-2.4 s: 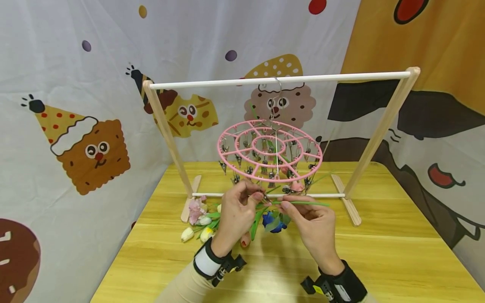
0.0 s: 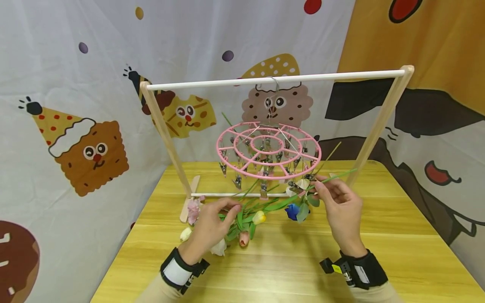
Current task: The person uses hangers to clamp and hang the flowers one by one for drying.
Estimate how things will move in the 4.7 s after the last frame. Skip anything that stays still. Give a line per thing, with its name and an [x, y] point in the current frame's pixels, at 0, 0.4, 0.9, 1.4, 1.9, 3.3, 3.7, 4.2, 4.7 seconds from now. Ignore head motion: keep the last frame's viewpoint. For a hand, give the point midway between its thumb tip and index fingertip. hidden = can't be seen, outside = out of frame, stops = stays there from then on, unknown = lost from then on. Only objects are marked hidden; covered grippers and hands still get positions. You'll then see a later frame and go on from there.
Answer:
yellow tulip: [296, 198] [302, 195] [304, 190] [304, 186] stops
yellow tulip: hidden hidden hidden hidden [241, 214] [239, 211] [240, 212] [246, 214] [254, 214]
left hand: [243, 209] [239, 212] [239, 216] [243, 210] [246, 211] [240, 211] [236, 215] [241, 219] [249, 221]
right hand: [321, 184] [326, 179] [333, 170] [337, 164] [341, 168] [291, 207] [296, 203] stops

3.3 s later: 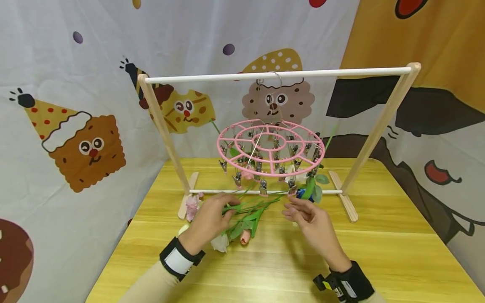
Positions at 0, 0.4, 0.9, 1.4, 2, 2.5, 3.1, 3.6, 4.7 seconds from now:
yellow tulip: [239, 209] [240, 210] [246, 212] [255, 212] [267, 208] [270, 206] [282, 204] [286, 202] [279, 202]
left hand: [240, 209] [236, 213] [241, 217] [249, 219] [262, 213] [281, 199] [294, 188] [302, 185] [285, 184]
right hand: [291, 205] [296, 202] [298, 204] [297, 205] [301, 199] [304, 196] [308, 196] [305, 197] [307, 193]

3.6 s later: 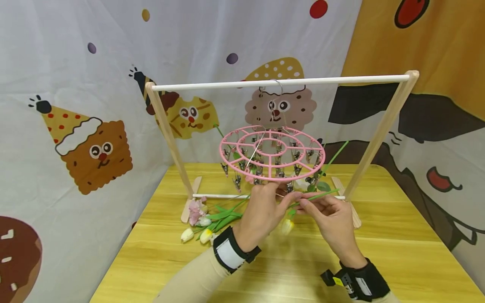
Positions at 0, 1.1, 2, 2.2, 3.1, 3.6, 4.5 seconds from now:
yellow tulip: [286, 206] [281, 205] [276, 201] [277, 201] [280, 202] [283, 202] [280, 206]
left hand: [302, 189] [286, 188] [281, 188] [281, 188] [286, 190] [283, 197] [254, 209]
right hand: [306, 201] [308, 197] [308, 194] [309, 194] [309, 193] [312, 193] [317, 189]

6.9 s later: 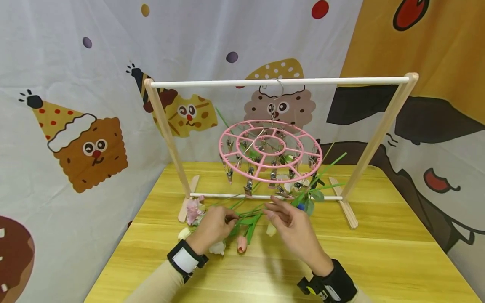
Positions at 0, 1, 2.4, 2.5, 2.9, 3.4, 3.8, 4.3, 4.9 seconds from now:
white rose: [239, 221] [241, 215] [257, 214] [258, 214] [262, 212] [265, 210] [265, 209] [266, 207] [269, 206]
left hand: [239, 222] [238, 211] [255, 222] [256, 221] [260, 209] [270, 193] [271, 193] [270, 193] [267, 190]
right hand: [271, 206] [284, 203] [281, 208] [282, 207] [284, 208] [285, 207] [289, 205] [291, 201] [291, 201]

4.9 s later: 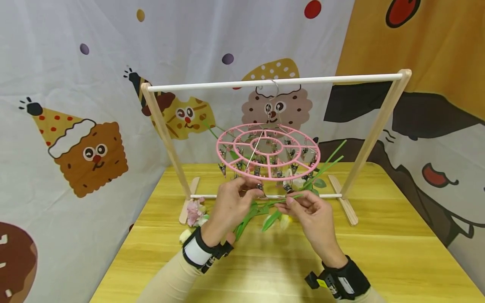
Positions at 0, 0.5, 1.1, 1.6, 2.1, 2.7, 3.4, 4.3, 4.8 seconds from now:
white rose: [267, 205] [268, 205] [270, 204] [270, 203] [271, 203] [275, 204] [283, 203] [297, 201] [303, 193]
left hand: [266, 190] [264, 189] [266, 191] [271, 192] [274, 192] [271, 195] [254, 202] [240, 206] [243, 216]
right hand: [290, 199] [291, 198] [291, 198] [291, 198] [288, 200] [293, 199] [304, 194] [323, 186] [330, 176]

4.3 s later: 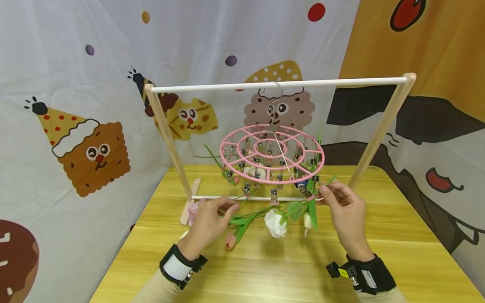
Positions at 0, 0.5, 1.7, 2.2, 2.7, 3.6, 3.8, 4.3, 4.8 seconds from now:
white rose: [299, 204] [305, 196] [312, 183] [309, 189] stops
yellow tulip: hidden hidden [244, 222] [246, 221] [247, 221] [253, 216] [257, 216] [262, 216] [265, 214]
left hand: [242, 208] [244, 218] [254, 225] [256, 225] [258, 224] [265, 219] [269, 220] [275, 218] [270, 219]
right hand: [326, 188] [333, 179] [336, 171] [333, 179] [306, 202] [294, 211] [287, 215] [281, 217] [289, 212]

